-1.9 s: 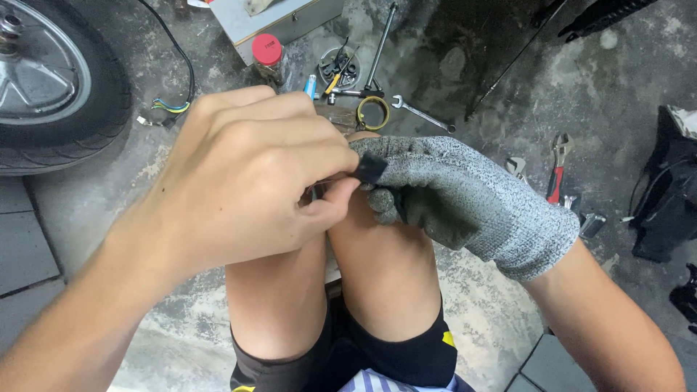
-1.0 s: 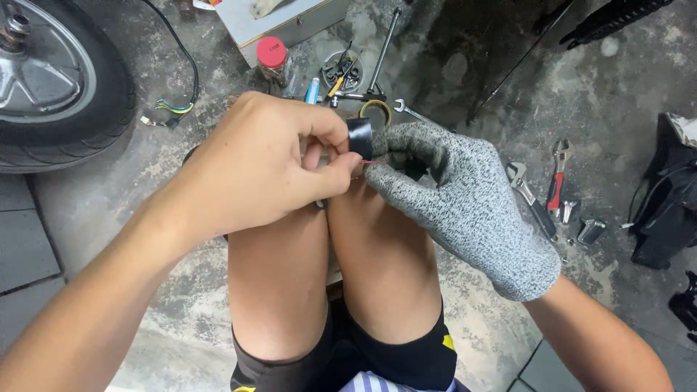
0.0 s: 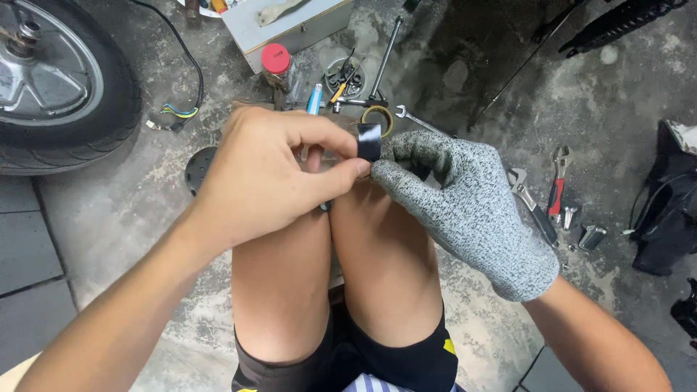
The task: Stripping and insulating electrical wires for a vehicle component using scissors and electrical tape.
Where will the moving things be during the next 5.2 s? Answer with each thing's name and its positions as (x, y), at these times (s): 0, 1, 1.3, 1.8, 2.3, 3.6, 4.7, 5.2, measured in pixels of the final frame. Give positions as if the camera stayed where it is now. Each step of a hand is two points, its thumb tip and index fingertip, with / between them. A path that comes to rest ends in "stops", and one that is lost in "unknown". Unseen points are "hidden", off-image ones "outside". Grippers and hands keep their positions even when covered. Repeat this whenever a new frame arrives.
piece of black electrical tape: (369, 142) (365, 152) (362, 151) (370, 155) (368, 155) (364, 171) (350, 148) (361, 159)
small component with red and black wires: (370, 167) (367, 173) (365, 174) (357, 172) (369, 173) (358, 177) (363, 167) (362, 169)
left hand: (356, 168)/(347, 156) (351, 177)/(349, 167) (354, 184)/(348, 166) (354, 180)/(348, 167) (358, 174)/(349, 166) (352, 190)/(355, 156) (356, 172)/(345, 161) (339, 189)/(351, 155)

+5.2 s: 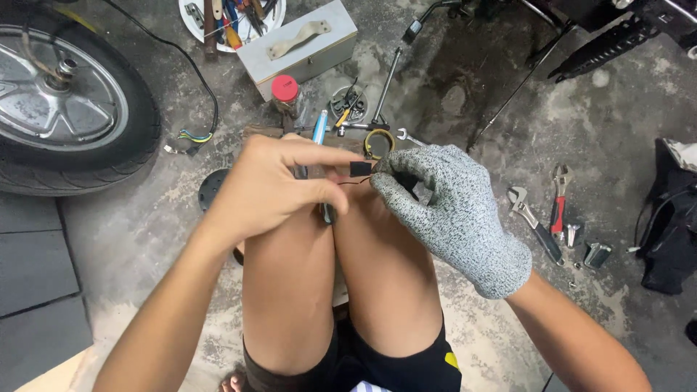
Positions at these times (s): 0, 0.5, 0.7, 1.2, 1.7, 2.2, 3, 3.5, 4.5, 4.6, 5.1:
piece of black electrical tape: (360, 169) (364, 178) (362, 183) (361, 200) (362, 202) (359, 208) (365, 198) (363, 196) hidden hidden (362, 166)
small component with red and black wires: (362, 179) (358, 183) (358, 183) (371, 183) (376, 187) (377, 191) (377, 190) (377, 187) (376, 182) (377, 180) (371, 182)
left hand: (341, 196)/(351, 165) (352, 170)/(356, 177) (355, 176)/(351, 181) (358, 186)/(357, 190) (356, 189)/(356, 180) (362, 194)/(371, 178) (368, 190)/(378, 175) (367, 182)/(355, 178) (363, 184)/(354, 171) (354, 184)/(344, 177) (345, 188)/(354, 165)
right hand: (381, 186)/(387, 164) (378, 193)/(385, 170) (378, 195)/(384, 172) (378, 204)/(381, 174) (382, 206)/(387, 184) (380, 213)/(389, 197) (378, 214)/(392, 203) (378, 210)/(387, 193) (382, 205)/(387, 187) (382, 202)/(388, 186) (382, 203)/(386, 179)

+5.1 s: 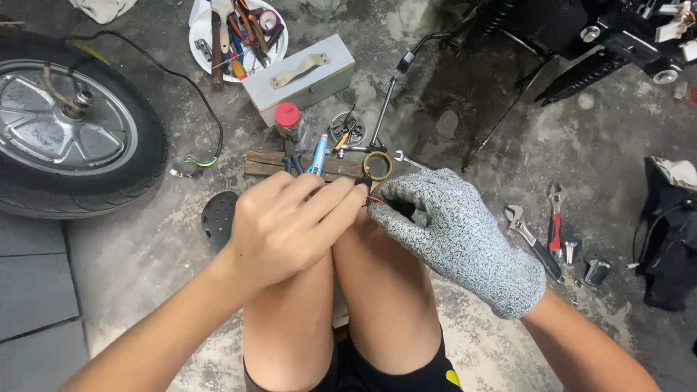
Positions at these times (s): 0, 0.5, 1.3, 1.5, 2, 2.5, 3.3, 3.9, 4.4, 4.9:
piece of black electrical tape: (364, 185) (364, 187) (357, 179) (357, 187) (361, 201) (354, 206) (353, 207) (354, 211) (362, 227) (365, 226)
small component with red and black wires: (372, 200) (375, 202) (375, 195) (372, 202) (365, 217) (365, 219) (367, 220) (368, 219) (363, 217) (372, 218)
left hand: (347, 207)/(356, 184) (358, 208)/(355, 193) (337, 220)/(348, 196) (340, 226)/(349, 203) (343, 229)/(337, 198) (356, 233)/(356, 214) (357, 229)/(353, 213) (360, 225)/(354, 215) (352, 249)/(355, 194) (357, 219)/(357, 214)
right hand: (383, 220)/(386, 197) (383, 222)/(384, 196) (443, 158)/(427, 138) (384, 223)/(386, 188) (384, 228)/(389, 208) (384, 232)/(384, 209) (385, 236)/(382, 211) (387, 238)/(383, 211) (386, 231)/(389, 207) (390, 238)/(385, 213)

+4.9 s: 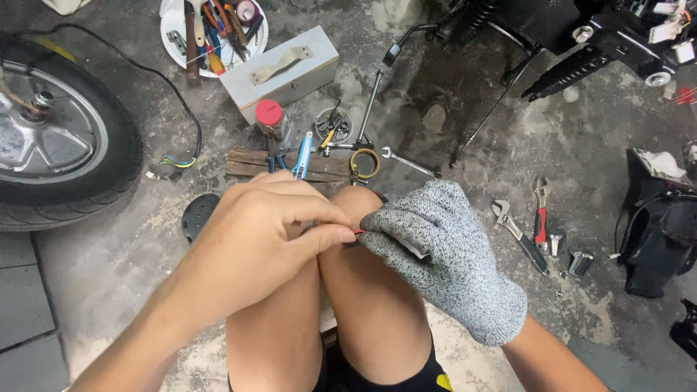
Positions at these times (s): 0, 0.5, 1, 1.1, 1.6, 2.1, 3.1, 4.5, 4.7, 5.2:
piece of black electrical tape: (351, 243) hidden hidden hidden hidden (354, 205) (340, 215) (343, 235) (344, 244) (346, 247)
small component with red and black wires: (358, 232) (350, 230) (354, 227) (354, 229) (355, 218) (357, 216) (351, 228) (346, 234) (333, 238) (353, 232)
left hand: (342, 237)/(343, 230) (336, 236)/(322, 229) (319, 223)/(343, 198) (319, 229)/(334, 209) (326, 221)/(348, 186) (322, 226)/(335, 198) (342, 243)/(346, 226) (339, 231)/(338, 237) (342, 235)/(338, 242) (347, 233)/(332, 233)
right hand: (378, 250)/(373, 225) (365, 249)/(359, 223) (364, 249)/(363, 226) (363, 250)/(363, 227) (366, 236)/(365, 215) (366, 239)/(366, 215) (370, 250)/(366, 220) stops

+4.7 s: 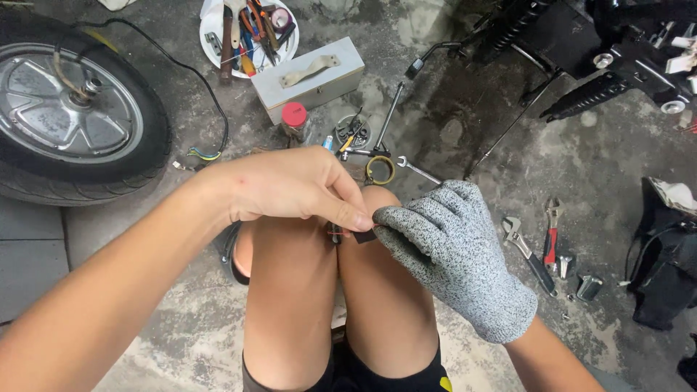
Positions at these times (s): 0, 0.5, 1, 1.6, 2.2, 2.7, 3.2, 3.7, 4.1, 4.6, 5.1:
piece of black electrical tape: (365, 236) (367, 239) (366, 242) (366, 229) (365, 217) (359, 219) hidden hidden hidden (361, 223) (367, 221)
small component with red and black wires: (354, 231) (374, 226) (374, 224) (374, 219) (369, 224) (366, 220) (371, 224) (374, 225) (372, 224) (363, 223) (369, 222)
left hand: (364, 227)/(359, 234) (369, 225)/(354, 226) (369, 231)/(366, 224) (355, 222)/(347, 220) (360, 245)/(357, 225) (363, 236)/(363, 213) (363, 233)/(366, 215) (370, 227)/(363, 219) (370, 240)/(364, 208) (366, 240)/(361, 223) (359, 229)/(357, 220)

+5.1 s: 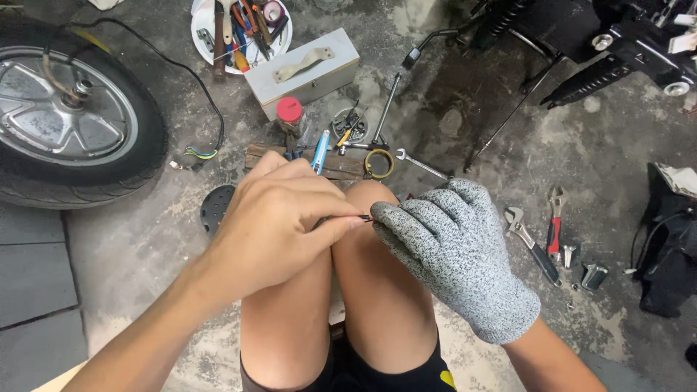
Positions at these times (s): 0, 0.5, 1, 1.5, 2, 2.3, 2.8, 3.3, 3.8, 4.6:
left hand: (355, 227)/(353, 217) (359, 231)/(358, 213) (362, 223)/(358, 214) (362, 238)/(354, 211) (358, 230)/(360, 226) (357, 219)/(362, 221) (325, 253)/(334, 202) (326, 250)/(316, 209) (324, 271)/(317, 228) (327, 258)/(321, 220)
right hand: (396, 242)/(380, 210) (391, 241)/(383, 209) (390, 240)/(384, 209) (397, 242)/(386, 208) (405, 245)/(384, 211) (387, 233)/(386, 207) (400, 224)/(400, 195) (402, 225)/(401, 191) (405, 227)/(405, 198) (393, 229)/(391, 205)

